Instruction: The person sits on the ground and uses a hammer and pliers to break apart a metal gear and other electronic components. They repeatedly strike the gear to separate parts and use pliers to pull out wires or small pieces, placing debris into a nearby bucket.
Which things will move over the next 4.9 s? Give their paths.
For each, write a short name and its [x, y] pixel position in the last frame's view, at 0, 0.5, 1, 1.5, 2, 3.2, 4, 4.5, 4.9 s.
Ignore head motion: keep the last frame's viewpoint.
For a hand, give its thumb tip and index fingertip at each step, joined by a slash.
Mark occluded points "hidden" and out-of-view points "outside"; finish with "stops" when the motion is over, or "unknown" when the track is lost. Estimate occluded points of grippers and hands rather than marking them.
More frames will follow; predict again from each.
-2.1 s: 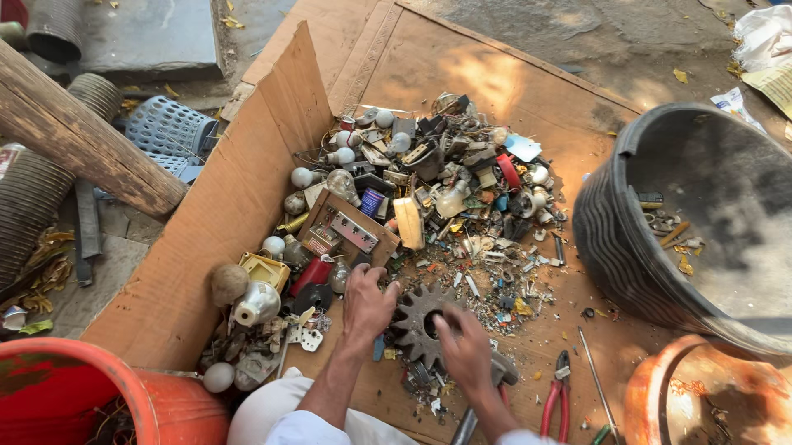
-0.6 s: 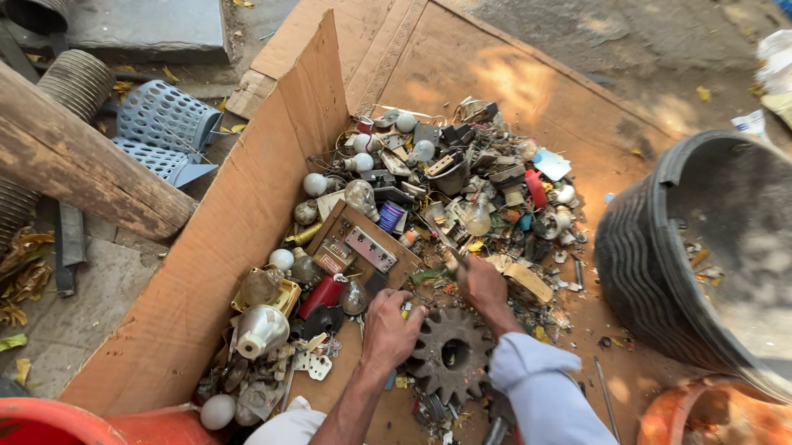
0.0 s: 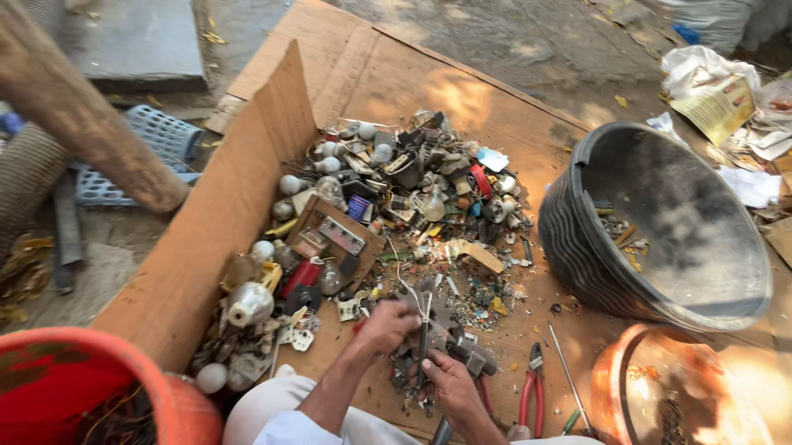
black rod with silver metal tip: [424, 331] [381, 347] [416, 384] [428, 357] [392, 333] stops
steel hammer: [463, 383] [463, 383] [461, 387] [462, 393] [461, 386] [493, 333] [484, 338] [479, 328] [451, 347]
left hand: [421, 318]/[428, 318] [330, 255]/[329, 249] [339, 255]/[337, 250] [389, 316]/[392, 319] [383, 349]/[384, 352] [377, 351]/[378, 354] [374, 356]/[375, 358] [370, 343]/[370, 342] [373, 349]/[370, 351]
right hand: [424, 362]/[411, 358] [396, 387]/[392, 377] [456, 411]/[454, 396] [451, 392]/[441, 383] [458, 383]/[464, 383] [475, 358]/[474, 354] [461, 355]/[463, 340] [470, 364]/[471, 366] [443, 355]/[446, 364]

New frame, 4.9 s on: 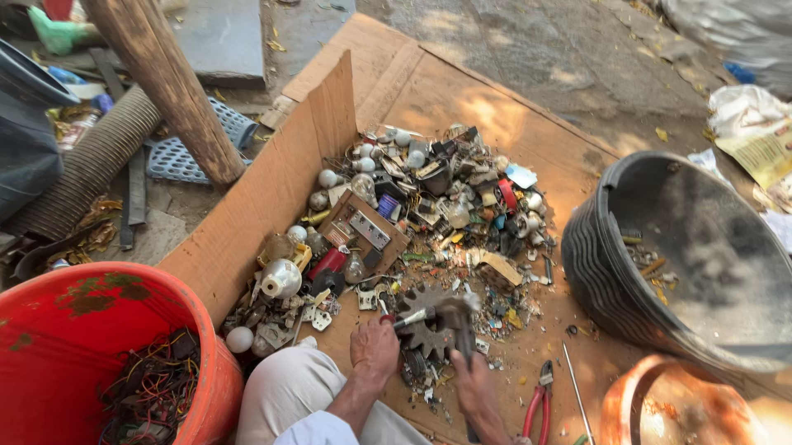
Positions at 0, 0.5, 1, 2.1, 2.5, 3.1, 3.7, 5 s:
black rod with silver metal tip: [406, 320] [402, 320] [406, 322] [436, 311] [442, 307] [443, 294] [441, 291] [445, 300]
steel hammer: [462, 340] [444, 339] [469, 329] [521, 366] stops
pliers with pink-red and black handles: [473, 363] [473, 363] hidden [471, 359] [500, 377] [474, 329] [466, 323] [473, 327]
left hand: [387, 332]/[383, 334] [385, 330]/[384, 336] [392, 335]/[394, 343] [429, 321]/[429, 310] [438, 312]/[436, 303] [436, 302]/[437, 289] [422, 306]/[432, 285] [447, 304]/[450, 298]
right hand: [453, 347]/[454, 356] [445, 354]/[453, 360] [456, 347]/[459, 344] [479, 371]/[489, 368] [497, 411]/[499, 374] [463, 376]/[459, 351] [459, 372]/[454, 356] [470, 396]/[469, 381]

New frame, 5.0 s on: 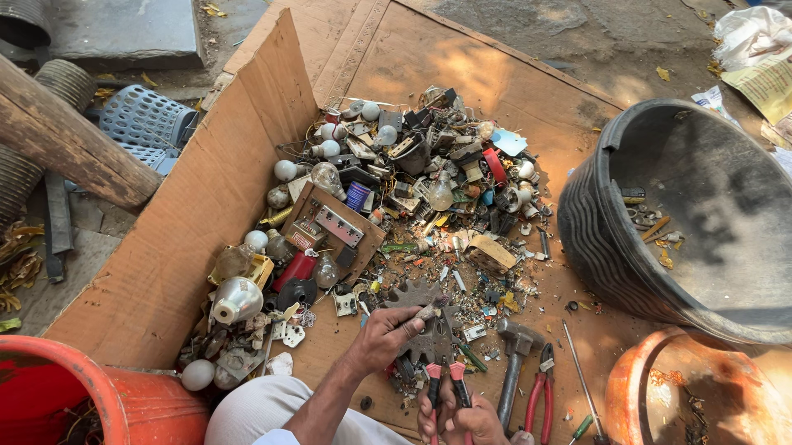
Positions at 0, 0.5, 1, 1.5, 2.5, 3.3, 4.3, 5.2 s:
black rod with silver metal tip: [421, 315] [432, 327] [417, 306] [403, 300] [414, 316] [413, 316] [283, 309] [351, 322]
pliers with pink-red and black handles: [444, 368] [447, 383] [444, 361] [442, 359] [442, 367] [441, 366] [346, 375] [390, 383]
left hand: [422, 322]/[427, 311] [428, 329]/[425, 347] [416, 311]/[414, 298] [397, 311]/[399, 297] [420, 325]/[415, 312] [419, 323]/[416, 310] [305, 306]/[297, 291] [339, 320]/[347, 315]
right hand: [455, 426]/[453, 407] [457, 437]/[444, 411] [443, 412]/[427, 376] [433, 402]/[431, 364] [451, 417]/[446, 401] [444, 420]/[441, 402] [362, 426]/[353, 396] [389, 423]/[383, 375]

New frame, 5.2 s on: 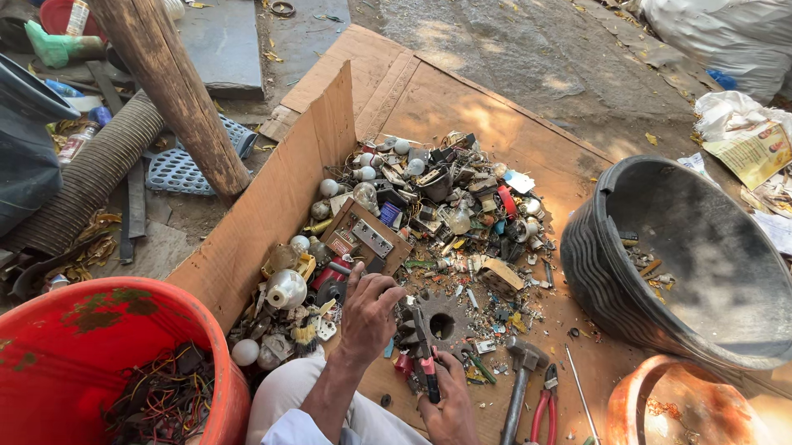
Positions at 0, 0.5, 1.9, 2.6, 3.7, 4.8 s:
black rod with silver metal tip: [403, 300] [405, 302] [403, 300] [405, 306] [363, 272] [454, 362]
pliers with pink-red and black handles: [427, 363] [432, 368] [435, 357] [434, 357] [400, 361] [405, 416]
left hand: [393, 299]/[402, 294] [393, 304]/[404, 295] [392, 310]/[408, 290] [391, 316]/[409, 296] [364, 275]/[373, 266] [440, 370]/[437, 368]
right hand: [425, 399]/[421, 357] [436, 407]/[423, 385] [434, 396]/[431, 365] [432, 389]/[432, 360] [414, 404]/[394, 369] [477, 363]/[473, 357]

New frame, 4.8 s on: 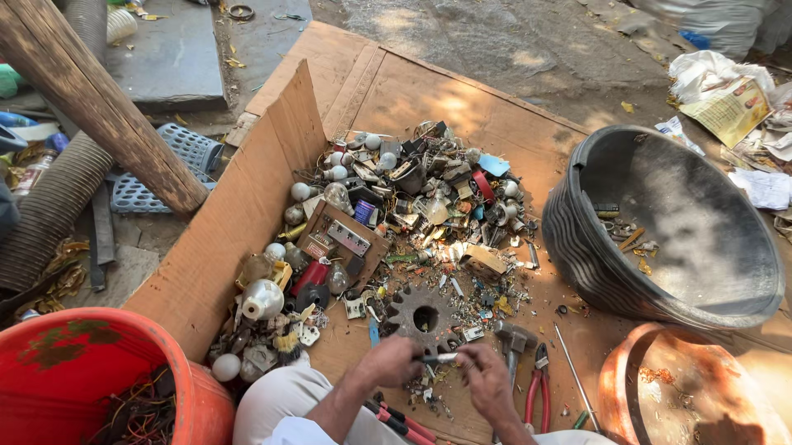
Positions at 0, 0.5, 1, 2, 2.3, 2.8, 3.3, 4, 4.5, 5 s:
black rod with silver metal tip: [436, 358] [403, 318] [398, 320] [392, 326] [400, 324] [399, 324] [395, 314] [395, 325] stops
steel hammer: [512, 358] [510, 361] [510, 334] [437, 349] [599, 350] [464, 333] [433, 341] [441, 346] [444, 336] [544, 339]
left hand: [421, 368]/[419, 366] [383, 351]/[379, 346] [374, 347]/[374, 343] [376, 341]/[377, 341] [374, 345]/[377, 345] [375, 352]/[374, 348] [371, 345]/[371, 345] [374, 330]/[372, 335] [374, 333]/[375, 338] [372, 330]/[373, 331]
right hand: [459, 357]/[456, 352] [496, 362]/[500, 367] [499, 346]/[503, 347] [433, 356]/[438, 362] [511, 367]/[503, 357] [465, 352]/[460, 358] [436, 359]/[437, 377] [439, 357]/[447, 376] [436, 358]/[439, 351] [513, 362]/[504, 348]

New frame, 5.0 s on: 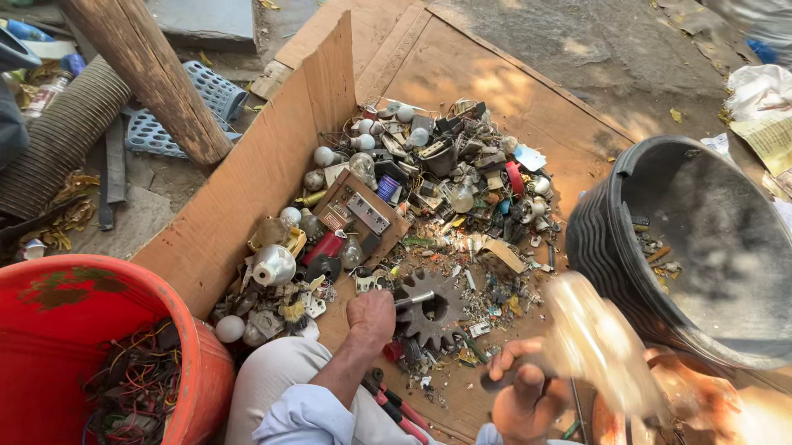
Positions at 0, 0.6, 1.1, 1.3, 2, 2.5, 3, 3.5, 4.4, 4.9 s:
black rod with silver metal tip: [411, 300] [410, 295] [413, 301] [412, 301] [416, 301] [414, 305] [416, 295] [412, 295] [392, 314] [403, 318]
steel hammer: [575, 352] [564, 344] [484, 319] [581, 374] [560, 339] [483, 336] [494, 357] [484, 367] stops
pliers with pink-red and black handles: [386, 399] [386, 399] [386, 399] [386, 399] [386, 399] [386, 399] [386, 399] [387, 409] [423, 440] [410, 443]
left hand: [383, 305]/[383, 306] [380, 304]/[382, 306] [383, 313]/[384, 311] [383, 314]/[383, 314] [385, 304]/[387, 308] [384, 306]/[385, 307] [389, 316]/[388, 314] [397, 308]/[409, 298] [380, 274]/[382, 289] [390, 278]/[391, 293]
right hand: [534, 368]/[525, 351] [521, 372]/[510, 355] [485, 332]/[461, 330] [543, 373]/[518, 350] [530, 365]/[511, 349] [483, 351]/[473, 365] [486, 351]/[501, 351] [398, 412]/[408, 406] outside outside

